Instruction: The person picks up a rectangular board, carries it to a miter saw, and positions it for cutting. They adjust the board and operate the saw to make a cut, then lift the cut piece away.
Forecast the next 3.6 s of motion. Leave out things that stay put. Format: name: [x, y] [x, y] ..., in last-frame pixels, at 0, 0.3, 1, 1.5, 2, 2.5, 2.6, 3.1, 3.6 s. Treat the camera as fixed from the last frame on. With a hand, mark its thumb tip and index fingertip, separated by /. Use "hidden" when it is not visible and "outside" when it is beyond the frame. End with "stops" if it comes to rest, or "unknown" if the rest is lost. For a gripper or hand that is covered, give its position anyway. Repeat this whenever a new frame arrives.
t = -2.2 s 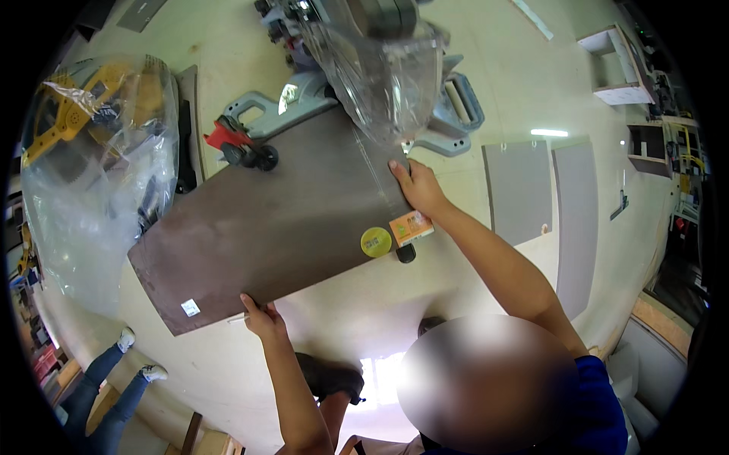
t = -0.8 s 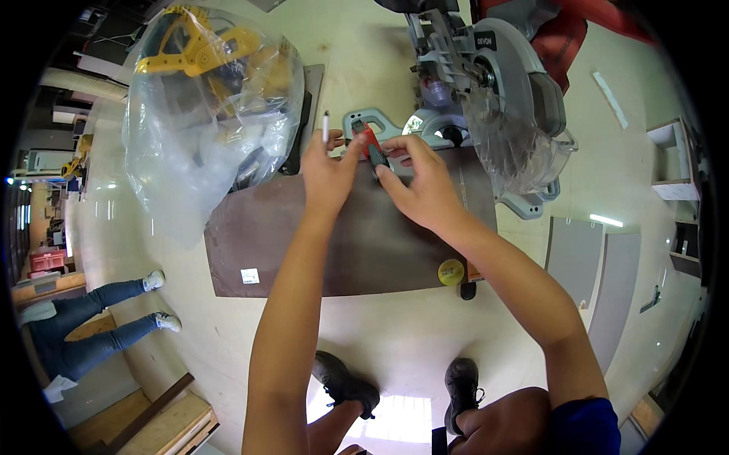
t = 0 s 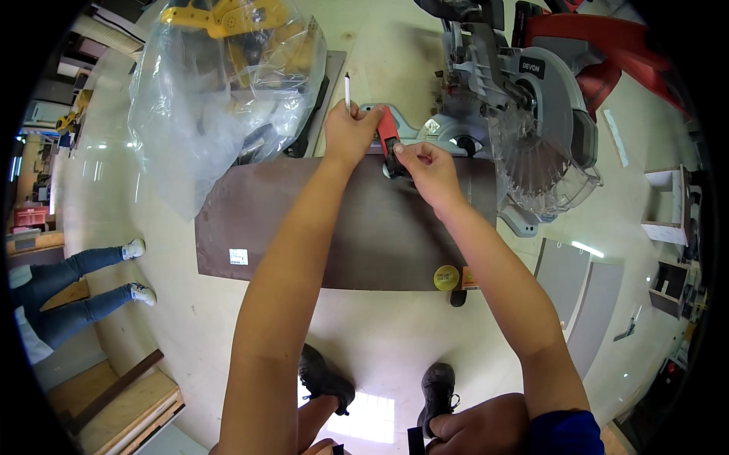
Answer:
white marking pen: [347, 91] [370, 88] [332, 114] [315, 127] [298, 166] [356, 321] [363, 307] [360, 277] [350, 278]
red and black hold-down clamp: [388, 136] [395, 146] [392, 128] [363, 152] [395, 147] stops
left hand: [384, 107]/[359, 118] [398, 111]/[374, 117] [384, 116]/[379, 123] [343, 127]/[329, 142] [321, 168]/[325, 169] [373, 317]/[369, 329] [377, 302]/[371, 314] [373, 280]/[368, 292] [371, 285]/[371, 296]
right hand: [397, 149]/[401, 159] [399, 147]/[409, 151] [398, 154]/[395, 150] [361, 172]/[373, 158] [372, 195]/[398, 172] [452, 301]/[450, 295] [446, 300]/[444, 295] [456, 266]/[451, 264] [438, 261]/[434, 269]

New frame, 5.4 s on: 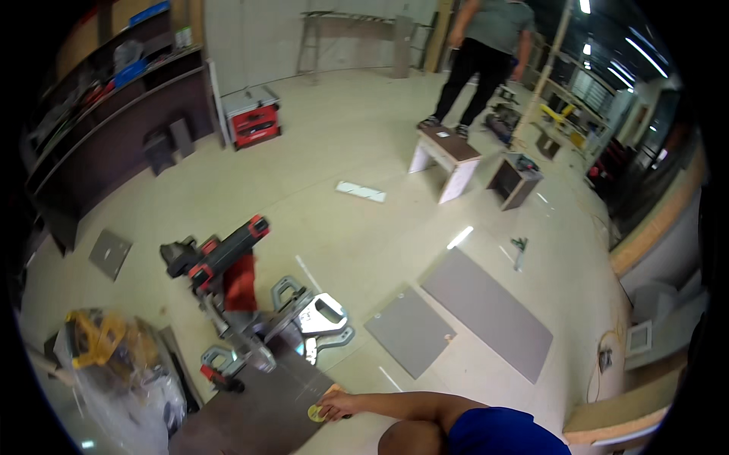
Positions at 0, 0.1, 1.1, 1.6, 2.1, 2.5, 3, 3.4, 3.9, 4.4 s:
left hand: outside outside/[238, 454] outside outside outside/[321, 454] outside outside [311, 454]/[304, 452] [287, 443]/[288, 443] [279, 432]/[279, 433]
right hand: [325, 400]/[322, 404] [315, 404]/[311, 407] [354, 387]/[353, 389] [385, 410]/[387, 411] [337, 414]/[333, 420] [355, 428]/[357, 438] [383, 433]/[380, 439] [370, 360]/[351, 355] [325, 309]/[319, 306] [295, 314]/[289, 298]

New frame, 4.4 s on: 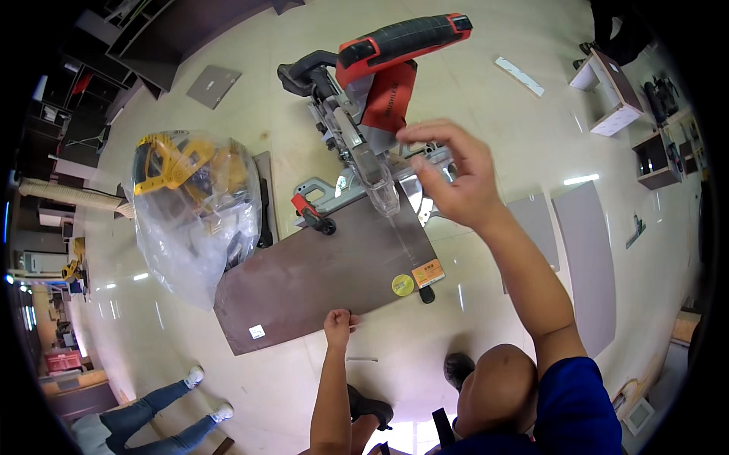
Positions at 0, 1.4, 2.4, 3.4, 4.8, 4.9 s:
miter saw head with red handle: [364, 100] [388, 185] [396, 193] [396, 188] [392, 191] [391, 192]
right hand: [419, 159]/[416, 134] [490, 270]/[485, 214] [474, 291]/[475, 230] [473, 286]/[482, 235] [468, 291]/[492, 233] [466, 287]/[484, 235]

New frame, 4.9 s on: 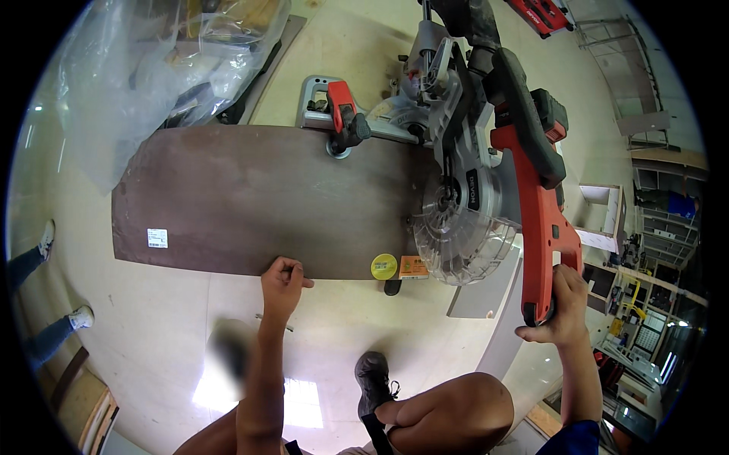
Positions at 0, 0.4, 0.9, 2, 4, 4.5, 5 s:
red and black hold-down clamp: [345, 115] [345, 115] [345, 115] [332, 123] [344, 128] stops
miter saw head with red handle: [501, 182] [507, 183] [519, 183] [559, 142] hidden hidden hidden
left hand: [298, 266]/[299, 270] [236, 263]/[249, 260] [298, 236]/[281, 228] [348, 102]/[326, 91] [222, 246]/[231, 245] stops
right hand: [513, 327]/[548, 288] [535, 298]/[543, 283] [553, 296]/[562, 272] [616, 226]/[628, 198] unknown

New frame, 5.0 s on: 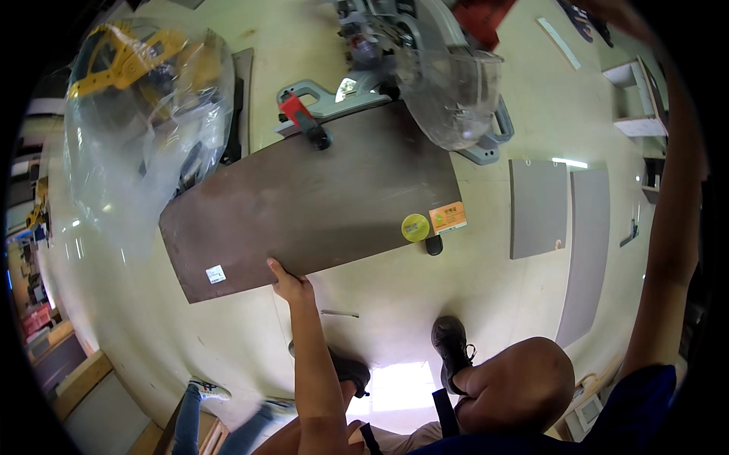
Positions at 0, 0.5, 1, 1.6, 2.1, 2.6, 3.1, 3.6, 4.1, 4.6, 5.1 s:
red and black hold-down clamp: [304, 121] [304, 121] [304, 121] [304, 121] [314, 113] [317, 111] [285, 140] [291, 140] [296, 139] [333, 145] [301, 150]
miter saw head with red handle: hidden [466, 77] [472, 96] [472, 88] [477, 96] [487, 98] [458, 86] [460, 86] [471, 85] [477, 101] [479, 97]
left hand: [274, 255]/[285, 252] [279, 253]/[284, 251] [280, 253]/[284, 251] [316, 260]/[323, 268] [316, 106]/[294, 104] [332, 116]/[292, 104] [287, 145]/[284, 133] [266, 114]/[266, 113] [269, 110]/[279, 120] [312, 77]/[285, 72] [303, 101]/[286, 108]

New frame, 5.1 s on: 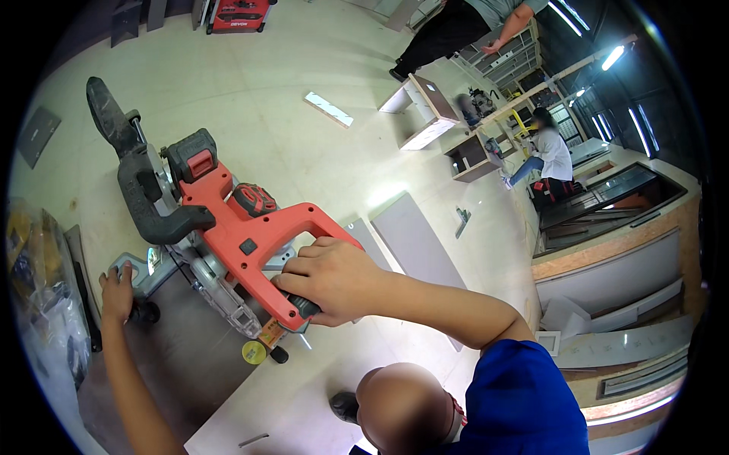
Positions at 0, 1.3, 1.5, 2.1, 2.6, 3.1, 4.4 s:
red and black hold-down clamp: [138, 307] [140, 293] stops
left hand: [123, 265]/[114, 272] [95, 283]/[94, 278] [171, 340]/[168, 340] [238, 376]/[239, 375] [231, 372]/[234, 372] stops
right hand: [305, 308]/[285, 286] [318, 304]/[300, 290] [321, 301]/[301, 286] [313, 333]/[301, 280] [313, 331]/[315, 269] [314, 332]/[316, 273] [323, 325]/[327, 282]

